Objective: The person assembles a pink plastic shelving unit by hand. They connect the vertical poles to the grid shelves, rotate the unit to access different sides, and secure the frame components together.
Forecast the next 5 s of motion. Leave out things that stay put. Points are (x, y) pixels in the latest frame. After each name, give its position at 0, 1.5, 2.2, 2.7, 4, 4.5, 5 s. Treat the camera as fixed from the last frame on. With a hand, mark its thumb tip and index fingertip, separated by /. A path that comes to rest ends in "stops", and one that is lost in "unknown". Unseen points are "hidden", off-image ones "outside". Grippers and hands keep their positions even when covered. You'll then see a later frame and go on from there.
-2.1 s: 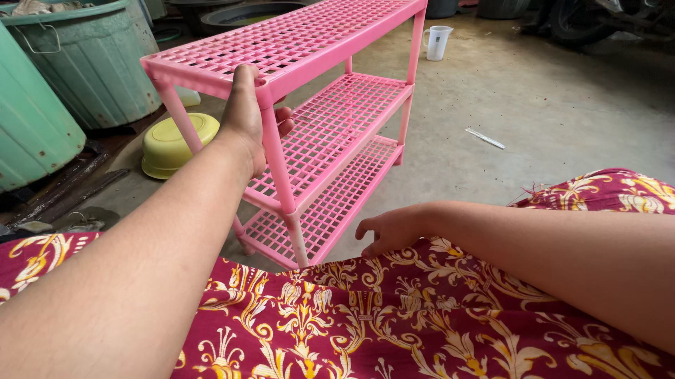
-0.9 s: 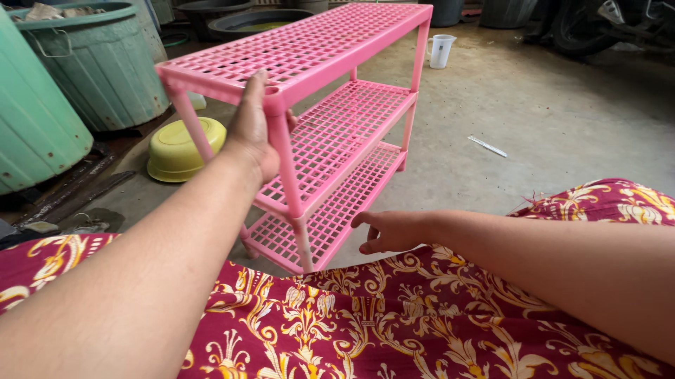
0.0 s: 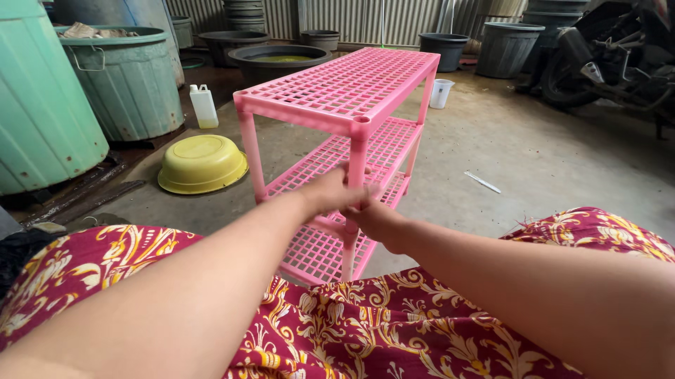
pink plastic three-tier shelving unit: (343, 163) (321, 172) (336, 186) (336, 185) (342, 189) stops
left hand: (379, 188)/(369, 174) (316, 121)/(318, 125) (339, 126)/(350, 146) (310, 182)/(265, 142) (306, 189)/(278, 131) (299, 193)/(277, 133) (302, 191)/(282, 132)
right hand: (342, 208)/(339, 211) (375, 214)/(381, 215) (340, 147)/(347, 132) (337, 174)/(349, 162) (315, 181)/(337, 181) (312, 178)/(329, 180) (325, 191)/(340, 190)

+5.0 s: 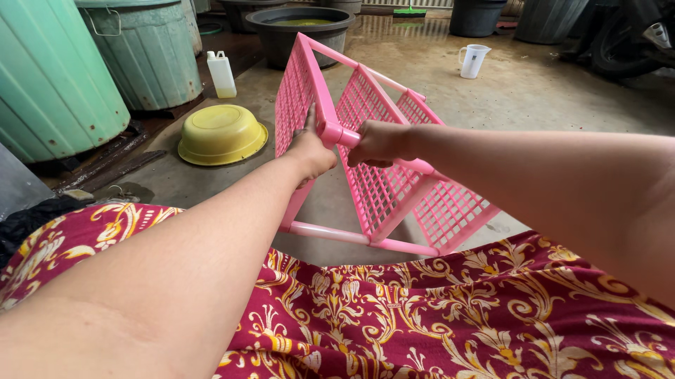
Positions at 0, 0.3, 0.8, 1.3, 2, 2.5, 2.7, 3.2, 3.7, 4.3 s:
pink plastic three-tier shelving unit: (374, 163) (377, 163) (373, 156) (388, 165) (390, 164) (392, 162) (392, 163) (426, 150) (418, 106) (412, 76)
left hand: (330, 164)/(309, 100) (330, 163)/(310, 100) (321, 162)/(327, 108) (325, 167)/(330, 111) (319, 168)/(317, 104) (319, 167)/(314, 105) (321, 164)/(317, 102) (340, 125)/(338, 100) (347, 91)/(336, 89) (337, 108)/(293, 78)
right hand: (354, 164)/(371, 164) (349, 168)/(375, 163) (340, 150)/(353, 153) (350, 175)/(369, 165) (347, 171)/(365, 172) (349, 165)/(362, 166) (352, 167)/(371, 169) (356, 178)/(363, 135) (369, 196)/(381, 189) (350, 156)/(373, 145)

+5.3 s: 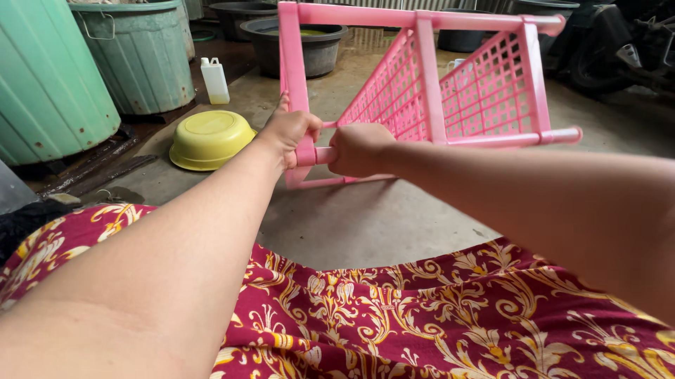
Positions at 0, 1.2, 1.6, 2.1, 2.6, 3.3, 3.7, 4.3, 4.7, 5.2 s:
pink plastic three-tier shelving unit: (403, 97) (401, 104) (403, 106) (404, 106) (406, 107) (404, 141) (385, 190) (387, 187) (387, 188) (388, 182)
left hand: (319, 129)/(304, 91) (313, 140)/(304, 104) (308, 142)/(303, 104) (308, 147)/(302, 102) (309, 151)/(301, 101) (301, 154)/(297, 141) (291, 159)/(303, 146) (296, 157)/(306, 141) (296, 157)/(308, 136) (306, 154)/(321, 130)
right hand: (336, 163)/(344, 163) (335, 180)/(342, 175) (336, 179)/(342, 177) (336, 182)/(343, 180) (335, 190)/(347, 185) (317, 85)/(323, 60) (287, 135)/(302, 146) (295, 137)/(303, 137) (294, 137)/(302, 135) (317, 161)/(331, 158)

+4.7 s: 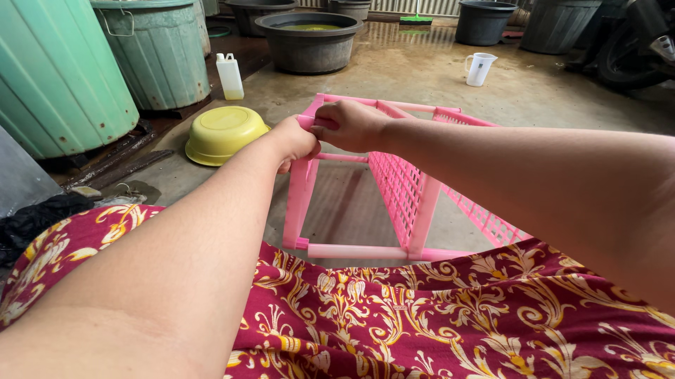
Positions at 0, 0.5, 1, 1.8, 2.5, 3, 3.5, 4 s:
pink plastic three-tier shelving unit: (403, 183) (404, 177) (405, 176) (412, 178) (412, 189) (414, 188) (412, 183) (418, 189)
left hand: (312, 153)/(323, 132) (321, 150)/(337, 126) (323, 151)/(337, 120) (332, 145)/(346, 126) (326, 168)/(330, 132) (326, 171)/(331, 134) (322, 174)/(331, 137) (329, 173)/(334, 137)
right hand: (310, 132)/(318, 130) (333, 156)/(347, 153) (333, 155)/(344, 151) (338, 145)/(355, 142) (356, 169)/(383, 166) (369, 171)/(379, 168) (360, 167)/(373, 171) (372, 177)/(387, 169)

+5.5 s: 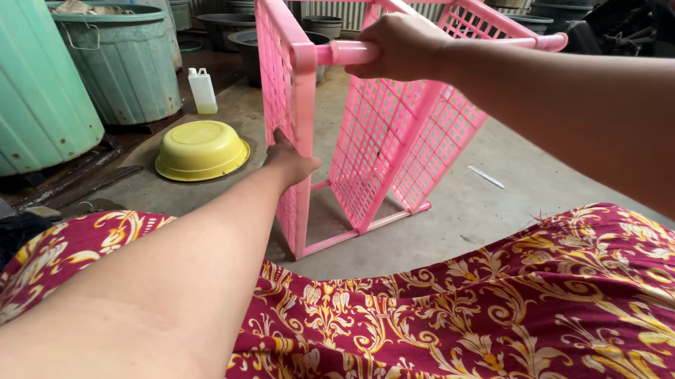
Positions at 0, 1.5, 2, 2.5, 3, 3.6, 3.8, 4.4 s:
pink plastic three-tier shelving unit: (374, 126) (357, 151) (357, 185) (352, 182) (353, 181) (361, 183) (362, 182) (380, 185)
left hand: (318, 163)/(273, 128) (324, 131)/(290, 96) (326, 202)/(315, 201) (313, 177)/(292, 152) (316, 172)/(303, 146) (306, 167)/(300, 149) (303, 165)/(296, 151) (326, 135)/(314, 152)
right hand: (355, 76)/(361, 59) (335, 257)/(342, 251) (316, 221)/(337, 215) (309, 201)/(339, 201) (316, 194)/(331, 196) (324, 203)/(337, 200) (319, 195)/(334, 192) (330, 285)/(326, 260)

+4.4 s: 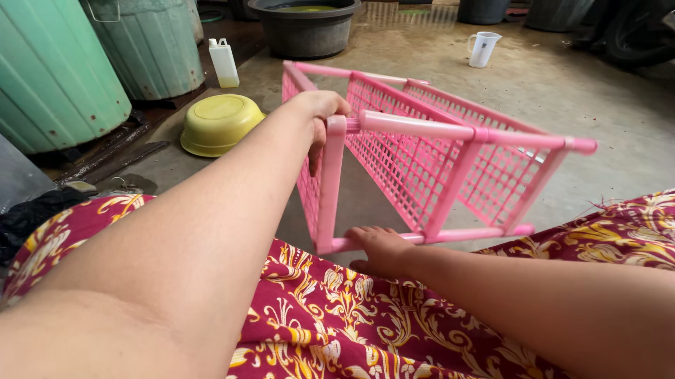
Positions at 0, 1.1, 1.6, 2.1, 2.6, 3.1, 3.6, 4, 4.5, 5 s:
pink plastic three-tier shelving unit: (406, 163) (392, 81) (390, 75) (406, 94) (402, 86) (413, 100) (409, 106) (414, 113) (415, 109) (422, 113)
left hand: (348, 110)/(335, 129) (326, 136)/(310, 130) (318, 136)/(296, 116) (325, 125)/(315, 117) (318, 143)/(311, 137) (321, 155)/(317, 139) (304, 123)/(284, 102) (308, 138)/(296, 115) (302, 133)/(292, 108) (291, 130)/(284, 109)
right hand: (352, 266)/(348, 241) (335, 160)/(348, 155) (337, 158)/(348, 152) (332, 159)/(349, 158) (345, 173)/(351, 170) (343, 173)/(355, 174) (341, 183)/(348, 182) (341, 194)/(355, 193) (345, 187)/(351, 187) (368, 198)/(379, 192)

